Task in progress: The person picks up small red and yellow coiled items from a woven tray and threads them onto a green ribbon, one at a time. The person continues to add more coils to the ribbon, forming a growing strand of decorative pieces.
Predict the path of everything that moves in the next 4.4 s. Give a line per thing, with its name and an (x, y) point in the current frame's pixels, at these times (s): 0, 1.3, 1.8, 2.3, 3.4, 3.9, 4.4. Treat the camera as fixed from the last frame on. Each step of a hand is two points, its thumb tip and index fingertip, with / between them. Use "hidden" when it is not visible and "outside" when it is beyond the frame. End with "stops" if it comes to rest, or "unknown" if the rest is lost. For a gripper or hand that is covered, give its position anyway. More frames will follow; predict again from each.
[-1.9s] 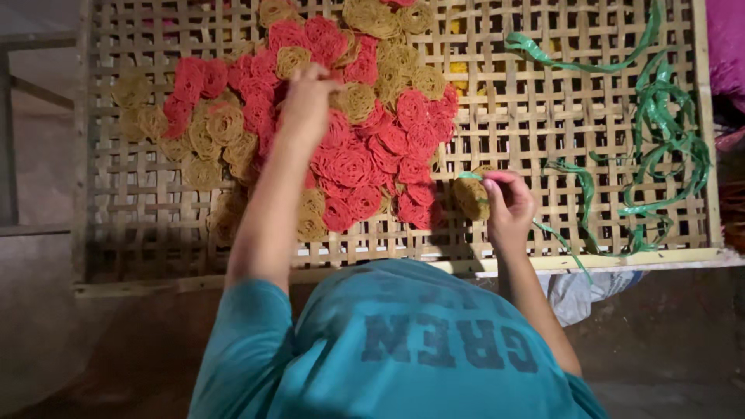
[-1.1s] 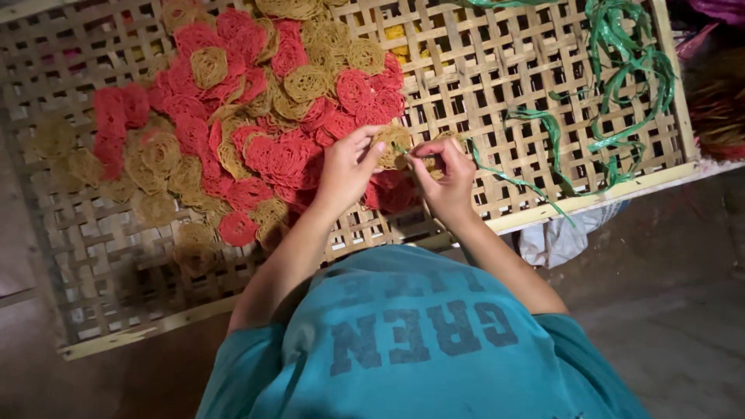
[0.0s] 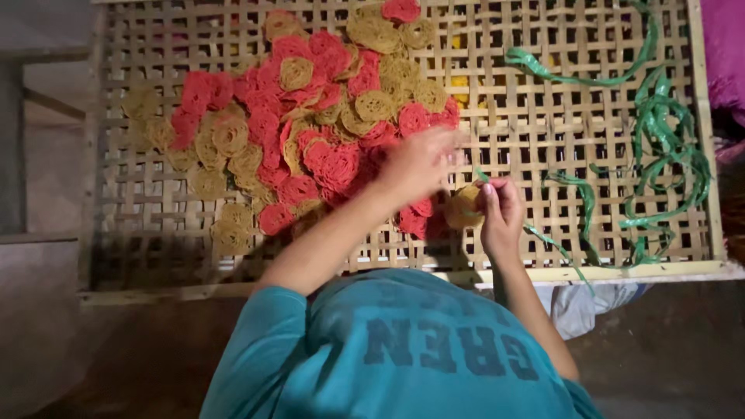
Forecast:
green ribbon with threaded coils: (468, 206) (507, 198) (501, 203) (480, 205) (498, 203) (501, 195) (501, 195)
yellow coil: hidden (454, 173) (474, 186) (471, 206) hidden hidden hidden
red coil: hidden hidden hidden hidden (420, 161) (451, 176) (465, 190)
left hand: (455, 158)/(462, 141) (439, 175)/(433, 173) (460, 188)/(464, 181) (475, 193)/(472, 184) (401, 152)/(400, 151) (438, 172)/(433, 171) (455, 190)/(459, 184)
right hand: (485, 184)/(480, 184) (468, 192)/(471, 179) (485, 191)/(481, 180) (495, 204)/(502, 186) (470, 191)/(475, 189) (465, 191)/(472, 186) (472, 195)/(480, 176)

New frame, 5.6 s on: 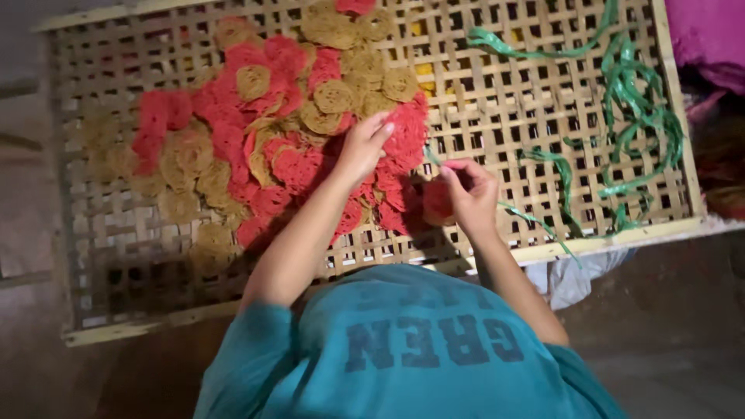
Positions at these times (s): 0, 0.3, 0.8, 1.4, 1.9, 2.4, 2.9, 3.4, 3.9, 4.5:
green ribbon with threaded coils: (446, 199) (456, 183) (455, 184) (459, 183) (448, 186) stops
red coil: (404, 128) (407, 153) (416, 154) (427, 166) (435, 193) hidden hidden hidden hidden hidden
red coil: hidden hidden hidden hidden hidden hidden (397, 153) (407, 162) stops
left hand: (393, 125)/(392, 114) (396, 150)/(402, 133) (407, 157)/(414, 139) (411, 164)/(424, 150) (432, 162)/(435, 152) (356, 174)/(377, 141) (382, 155)/(395, 147) (395, 161)/(410, 153) (399, 164)/(412, 155) (403, 166)/(416, 155)
right hand: (443, 168)/(441, 165) (434, 169)/(436, 167) (432, 170)/(434, 168) (434, 165)/(439, 164) (466, 189)/(455, 178) (488, 165)/(483, 168) (430, 174)/(432, 173) (426, 173)/(429, 169) stops

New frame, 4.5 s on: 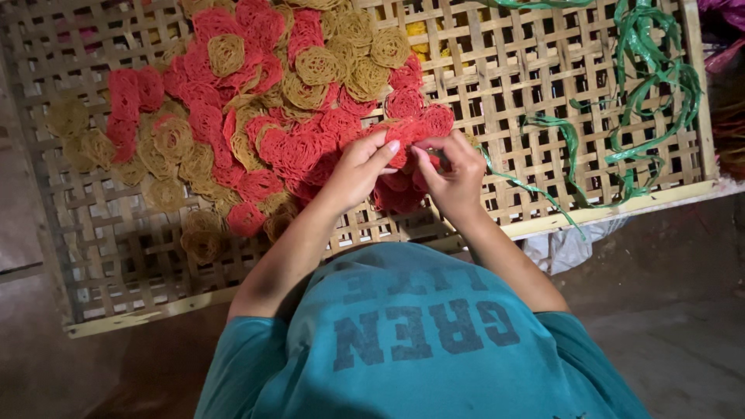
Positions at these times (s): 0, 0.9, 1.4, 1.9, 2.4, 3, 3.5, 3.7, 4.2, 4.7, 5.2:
red coil: (400, 140) (404, 139) (412, 144) (424, 173) hidden hidden hidden hidden hidden hidden hidden
small yellow coil: hidden hidden hidden hidden (400, 137) (396, 141) (399, 142) (394, 140) (397, 136) (367, 121) (367, 121)
left hand: (394, 144)/(408, 131) (402, 145)/(408, 146) (401, 151)/(406, 141) (427, 143)/(421, 141) (400, 151)/(394, 146) (388, 154)/(380, 145) (395, 159)/(387, 144) (392, 159)/(383, 143) (394, 160)/(383, 147) (302, 107)/(307, 79) (348, 114)/(351, 109)
right hand: (417, 150)/(422, 145) (419, 150)/(418, 139) (421, 149)/(433, 135) (456, 172)/(452, 150) (475, 138)/(473, 139) (423, 152)/(426, 150) (412, 154)/(416, 149) (422, 152)/(426, 148) (422, 152)/(428, 152) (434, 148)/(436, 152) (406, 151)/(409, 149)

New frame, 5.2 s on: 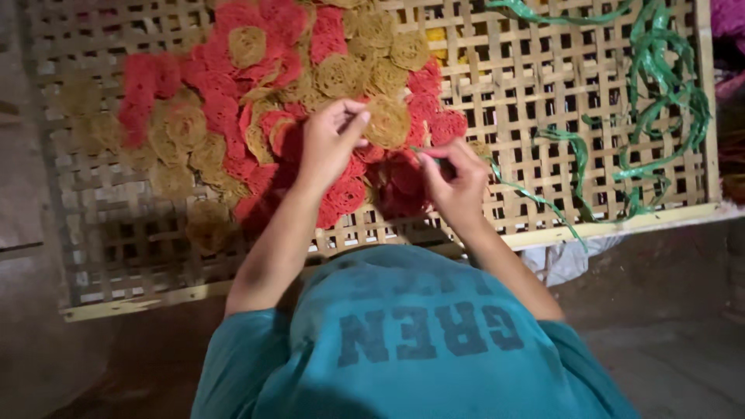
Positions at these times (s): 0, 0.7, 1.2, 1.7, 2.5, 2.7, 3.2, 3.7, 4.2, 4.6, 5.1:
green ribbon with threaded coils: (448, 169) (457, 172) (451, 171) (453, 168) (423, 163) (426, 164) (448, 181) (452, 171) (451, 162) stops
yellow coil: (385, 121) (413, 140) (413, 146) (418, 155) (417, 158) (414, 163) hidden hidden hidden hidden hidden
yellow coil: (340, 76) (340, 76) (340, 76) (340, 76) (340, 76) (340, 76) (350, 79) (401, 142) (396, 142) (394, 144) (390, 152)
left hand: (367, 114)/(370, 109) (409, 147)/(402, 138) (400, 143)/(396, 139) (412, 171)/(414, 151) (391, 152)/(396, 148) (392, 137)/(394, 129) (353, 88)/(352, 71) (383, 151)/(395, 128) (390, 158)/(402, 132) (394, 161)/(403, 132) (395, 161)/(404, 143)
right hand: (423, 155)/(426, 153) (427, 154)/(426, 129) (429, 158)/(445, 149) (427, 159)/(433, 138) (421, 176)/(421, 152) (435, 153)/(426, 152) (448, 157)/(441, 145) (426, 155)/(429, 151) (420, 164)/(420, 156) (427, 161)/(425, 150) (427, 164)/(426, 154)

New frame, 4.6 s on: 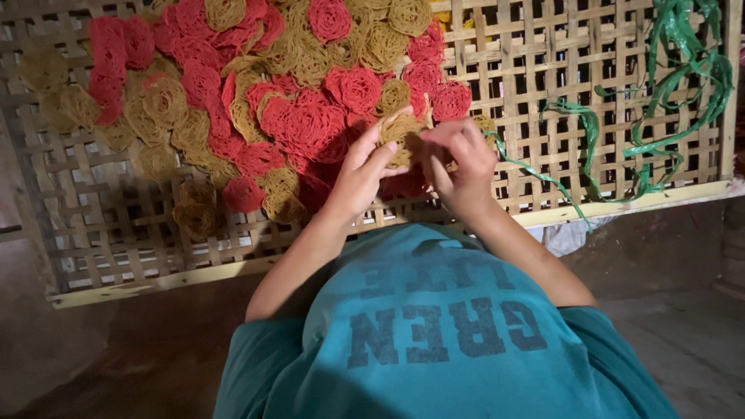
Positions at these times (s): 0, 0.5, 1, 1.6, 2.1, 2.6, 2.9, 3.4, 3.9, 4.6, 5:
yellow coil: (402, 139) (396, 146) (406, 136) (408, 134) (410, 135) (414, 139) (415, 140) (415, 141) (417, 139) (419, 142) (422, 155)
left hand: (393, 146)/(403, 113) (394, 146)/(403, 125) (394, 147)/(404, 111) (399, 148)/(409, 114) (399, 149)/(410, 115) (405, 155)/(414, 118) (408, 157)/(416, 118) (404, 152)/(415, 118) (407, 155)/(417, 118) (407, 153)/(412, 115) (404, 153)/(413, 136)
right hand: (430, 148)/(429, 136) (431, 151)/(431, 140) (426, 148)/(427, 140) (426, 161)/(411, 140) (421, 150)/(426, 142) (420, 153)/(423, 146) (420, 153)/(424, 144) (425, 150)/(428, 142) (423, 156)/(427, 146) (424, 152)/(422, 137) (428, 148)/(431, 126)

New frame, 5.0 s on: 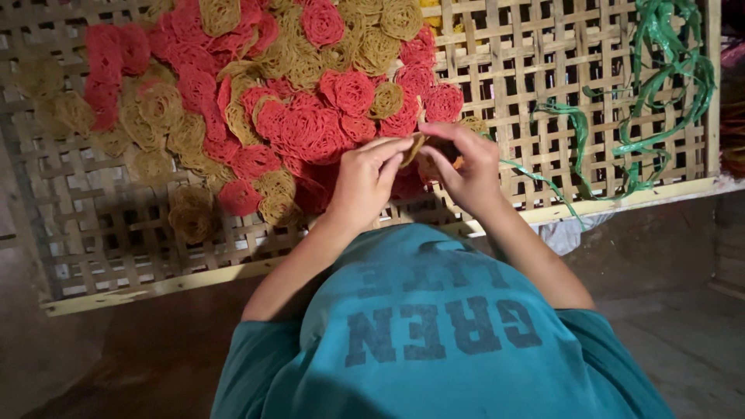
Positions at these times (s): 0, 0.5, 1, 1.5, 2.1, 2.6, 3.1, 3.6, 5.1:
yellow coil: (413, 149) (438, 155) hidden hidden hidden hidden hidden hidden hidden
yellow coil: (400, 20) (400, 20) (411, 17) (412, 94) (416, 108) (428, 109) (430, 131) hidden hidden
left hand: (400, 154)/(409, 137) (425, 132)/(428, 130) (396, 23)/outside (383, 98)/(392, 88) (398, 119)/(397, 104) (407, 127)/(413, 95) (419, 137)/(429, 131) (413, 29)/(444, 16) (404, 110)/(419, 90)
right hand: (424, 149)/(425, 127) (463, 153)/(458, 147) (468, 125)/(446, 123) (449, 112)/(448, 100) (440, 119)/(440, 114) (439, 120)/(441, 116) (445, 148)/(440, 132) (469, 119)/(457, 123) (429, 115)/(435, 107)

